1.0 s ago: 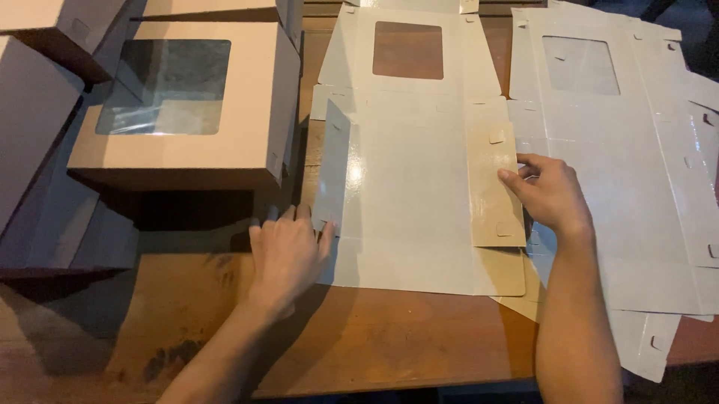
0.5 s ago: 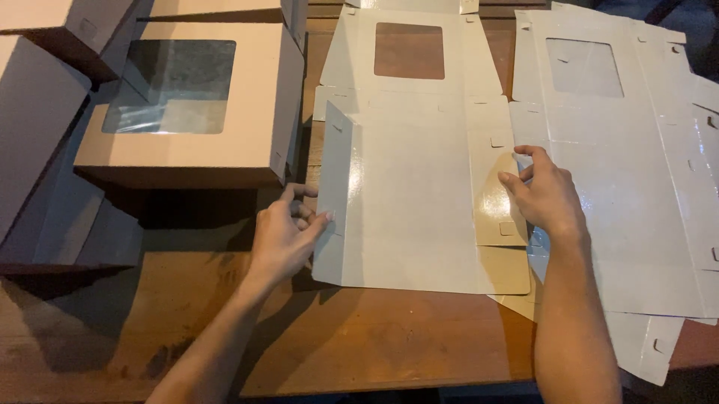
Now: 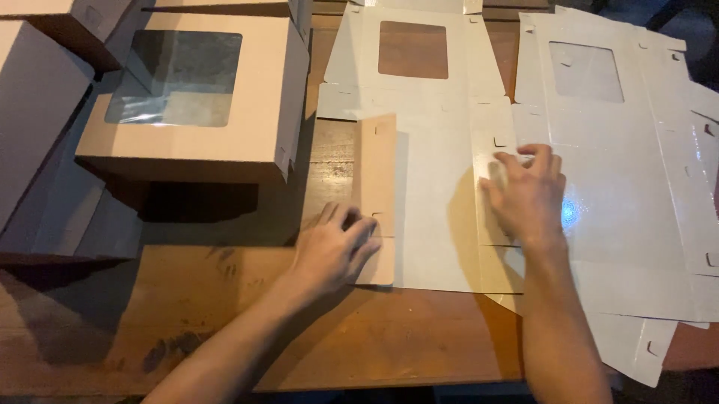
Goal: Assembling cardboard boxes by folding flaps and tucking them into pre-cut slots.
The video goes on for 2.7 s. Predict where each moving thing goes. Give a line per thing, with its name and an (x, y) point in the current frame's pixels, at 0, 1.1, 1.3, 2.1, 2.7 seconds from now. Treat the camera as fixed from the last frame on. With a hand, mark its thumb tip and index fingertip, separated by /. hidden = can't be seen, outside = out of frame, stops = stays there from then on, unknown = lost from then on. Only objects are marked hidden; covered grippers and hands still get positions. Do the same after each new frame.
left hand: (376, 243)/(374, 222) (365, 275)/(360, 206) (367, 268)/(355, 206) (393, 321)/(355, 244) (401, 344)/(356, 286)
right hand: (482, 179)/(500, 160) (366, 295)/(379, 192) (366, 293)/(377, 191) (374, 292)/(378, 189) (375, 291)/(379, 190)

